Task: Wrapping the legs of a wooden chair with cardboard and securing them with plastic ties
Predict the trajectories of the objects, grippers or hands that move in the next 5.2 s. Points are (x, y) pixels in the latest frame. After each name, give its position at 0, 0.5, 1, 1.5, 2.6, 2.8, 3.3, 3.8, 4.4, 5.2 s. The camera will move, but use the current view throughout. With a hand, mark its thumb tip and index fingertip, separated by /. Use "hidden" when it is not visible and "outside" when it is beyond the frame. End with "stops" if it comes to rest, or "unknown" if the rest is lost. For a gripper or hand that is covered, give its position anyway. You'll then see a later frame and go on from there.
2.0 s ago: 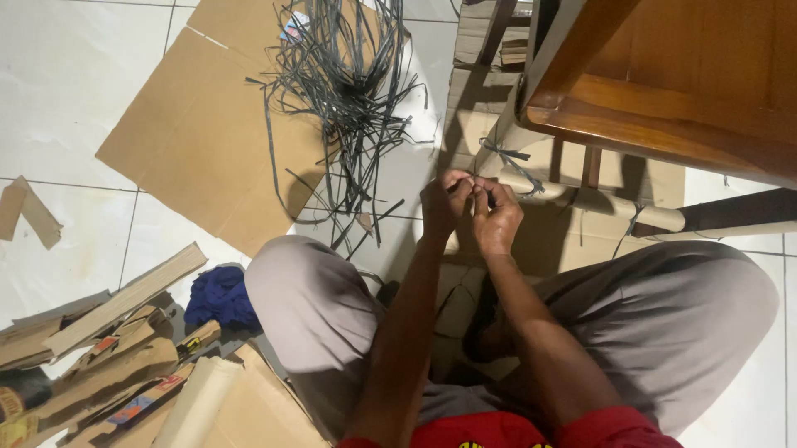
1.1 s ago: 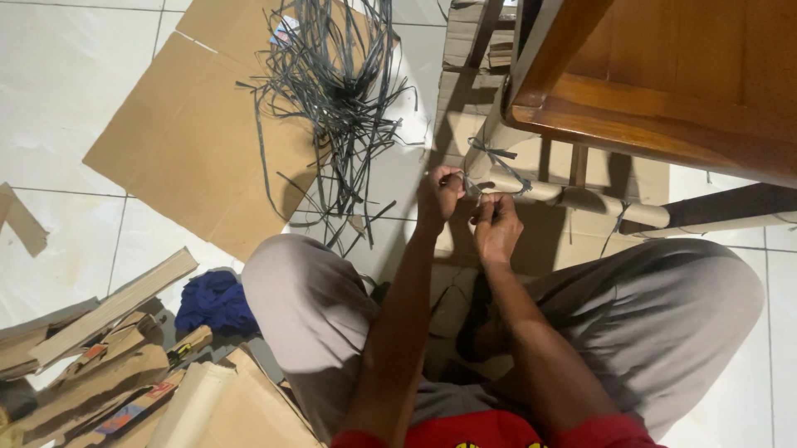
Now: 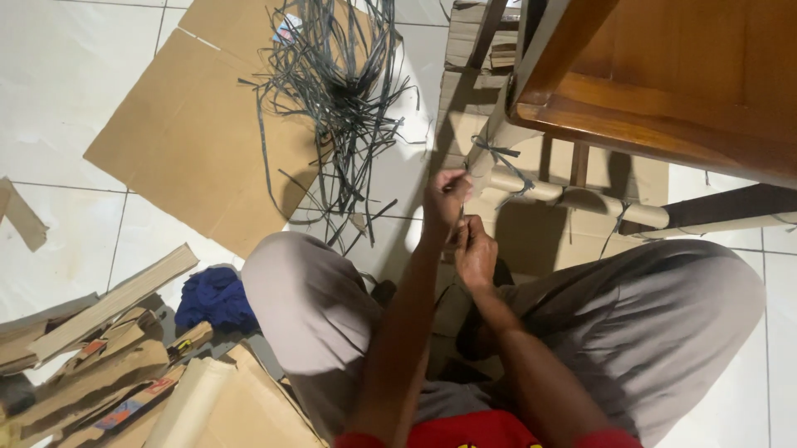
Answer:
dark plastic tie: hidden hidden hidden hidden (397, 161) (400, 177) (456, 236) (440, 202) (467, 204) (467, 209)
left hand: (471, 175)/(463, 169) (458, 199)/(452, 193) (428, 205)/(422, 198) (404, 150)/(396, 141) (397, 159)/(398, 160) (425, 192)/(424, 192) (468, 273)/(475, 262) (459, 225)/(451, 216) (470, 206)/(461, 179) (468, 169)/(470, 178)
right hand: (463, 222)/(460, 228) (457, 236)/(463, 235) (438, 274)/(439, 259) (433, 290)/(444, 262) (423, 284)/(427, 247) (433, 254)/(438, 242) (469, 231)/(471, 232) (521, 254)/(523, 254) (485, 222)/(485, 225) (490, 220)/(488, 223)

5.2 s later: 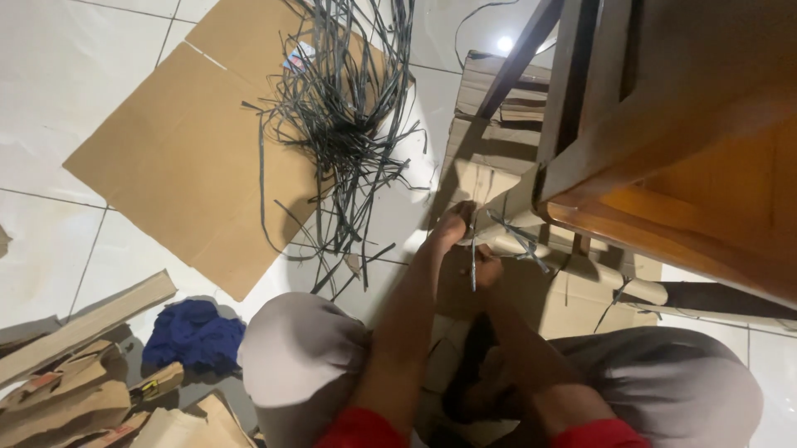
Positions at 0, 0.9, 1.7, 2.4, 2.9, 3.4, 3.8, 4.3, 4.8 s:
dark plastic tie: (466, 236) (465, 238) (464, 244) (454, 256) (467, 252) (473, 230) (469, 230) (457, 227) (463, 232)
left hand: (476, 201)/(475, 209) (458, 231)/(464, 225) (460, 244)/(459, 242) (455, 252)/(452, 247) (469, 263)/(469, 257) (473, 211)/(473, 206) (467, 206)/(475, 218) (445, 221)/(444, 213) (459, 232)/(457, 230)
right hand: (486, 248)/(482, 251) (460, 267)/(471, 257) (469, 270)/(472, 259) (449, 268)/(450, 276) (483, 238)/(487, 245) (490, 258)/(495, 261) (494, 238)/(495, 245) (493, 240)/(498, 245) (465, 242)/(462, 241)

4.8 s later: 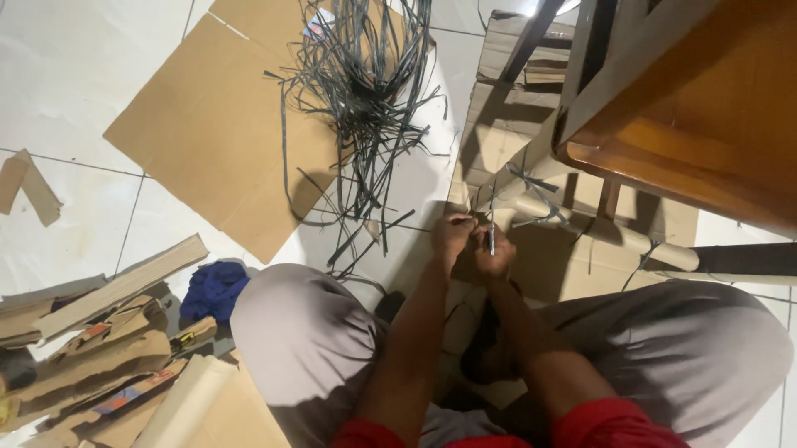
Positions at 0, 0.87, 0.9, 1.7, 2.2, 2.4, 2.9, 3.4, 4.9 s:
left hand: (473, 220)/(471, 219) (473, 236)/(474, 230) (471, 236)/(473, 230) (461, 209)/(466, 214) (474, 214)/(477, 222) (476, 215)/(478, 214) (466, 217)/(469, 214) (457, 206)/(460, 204) (462, 212)/(469, 217)
right hand: (478, 230)/(476, 229) (476, 225)/(480, 224) (476, 224)/(480, 224) (480, 225)/(477, 220) (479, 223)/(486, 221) (483, 224)/(484, 221) (477, 225)/(480, 219) (486, 246)/(497, 234) (474, 241)/(475, 239)

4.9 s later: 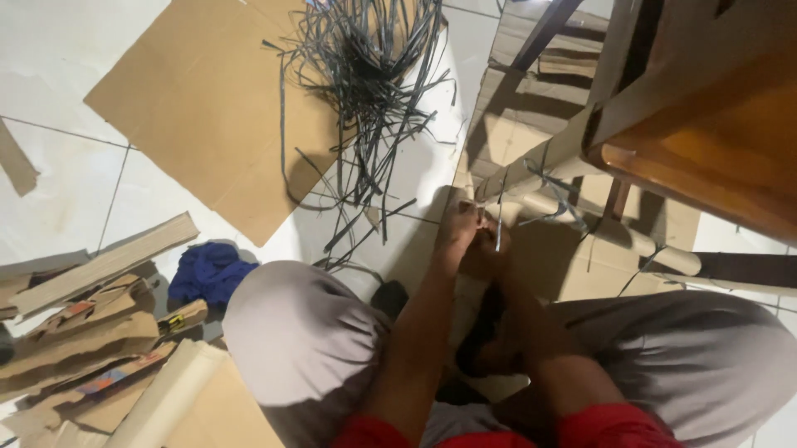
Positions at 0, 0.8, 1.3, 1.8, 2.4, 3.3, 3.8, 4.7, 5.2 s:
left hand: (474, 204)/(480, 210) (475, 219)/(479, 216) (475, 221)/(479, 213) (471, 204)/(476, 202) (477, 204)/(475, 211) stops
right hand: (481, 233)/(482, 232) (481, 207)/(486, 209) (491, 208)/(489, 207) (484, 221)/(485, 210) (488, 203)/(486, 200) (482, 211)/(482, 208) stops

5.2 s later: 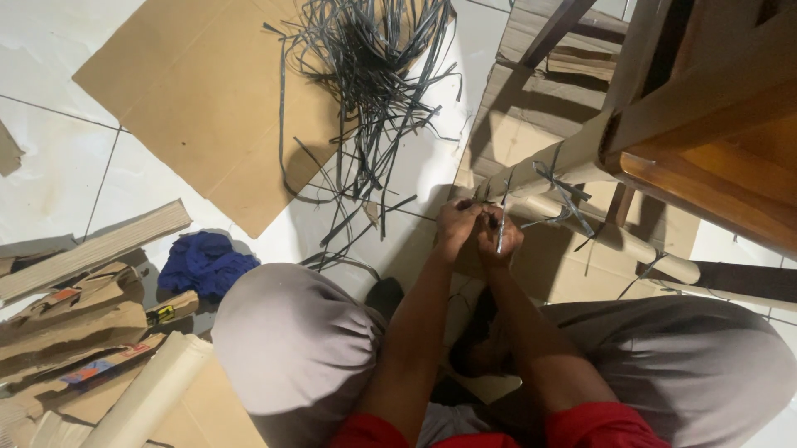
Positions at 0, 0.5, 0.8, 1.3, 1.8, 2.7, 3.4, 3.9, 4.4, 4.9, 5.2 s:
wooden chair: (697, 118) (697, 118) (697, 118) (697, 118) (697, 118) (697, 118) (774, 166) (793, 164) (775, 131) (775, 129) (782, 128)
dark plastic tie: (482, 203) (483, 204) (484, 204) (483, 208) (480, 208) (497, 210) hidden hidden hidden hidden hidden
creased cardboard mat: (570, 174) (570, 174) (570, 174) (570, 174) (570, 174) (570, 174) (570, 174) (588, 194) (606, 183) (616, 187) (619, 184)
left hand: (481, 207)/(478, 207) (481, 209)/(478, 209) (478, 208)/(477, 206) (480, 208)/(483, 205) (471, 195)/(474, 194) (495, 156)/(497, 143) (678, 220)/(662, 163) (715, 239)/(728, 174) (690, 237)/(712, 176) (653, 179)/(670, 147) (665, 144)/(662, 119)
right hand: (484, 216)/(484, 212) (485, 222)/(486, 208) (485, 213)/(483, 210) (491, 211)/(487, 210) (485, 219)/(484, 221) (554, 239)/(550, 239) outside outside outside outside outside

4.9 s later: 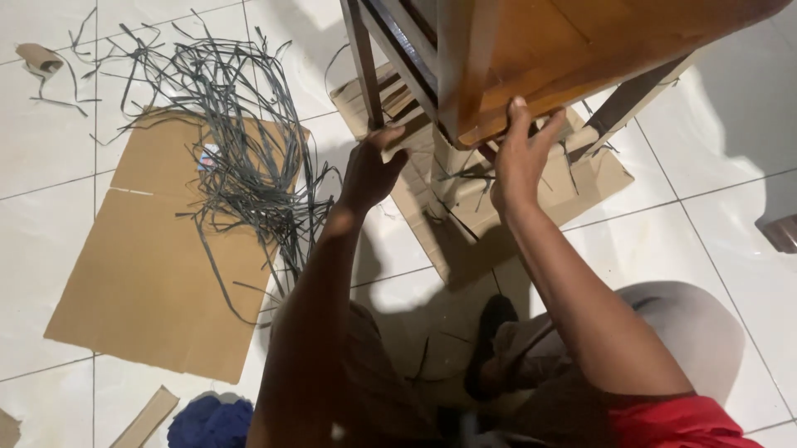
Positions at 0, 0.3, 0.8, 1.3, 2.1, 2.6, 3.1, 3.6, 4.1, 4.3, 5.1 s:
wooden chair: (529, 62) (530, 60) (529, 48) (516, 39) (507, 70) (529, 77) (569, 68) (556, 76) (549, 82) (547, 80) (551, 88)
creased cardboard mat: (483, 162) (480, 159) (490, 147) (490, 141) (471, 193) (502, 194) (517, 172) (500, 172) (496, 177) (493, 176) (474, 169)
left hand: (409, 153)/(406, 129) (393, 131)/(387, 118) (373, 124)/(374, 114) (387, 101)/(391, 90) (343, 58)/(343, 53) (379, 67)/(398, 68) (418, 112)/(434, 103) (464, 162)/(452, 137) (472, 177)/(442, 161) (489, 177)/(472, 166) (483, 223)/(480, 214)
right hand: (522, 101)/(563, 115) (534, 99)/(572, 107) (603, 61)/(633, 50) (556, 59)/(542, 62) (644, 162)/(628, 131) (720, 137)/(699, 118) (774, 79)/(771, 61) (768, 74)/(736, 68) (712, 88)/(759, 78) (728, 71)/(763, 55) (574, 184)/(561, 194)

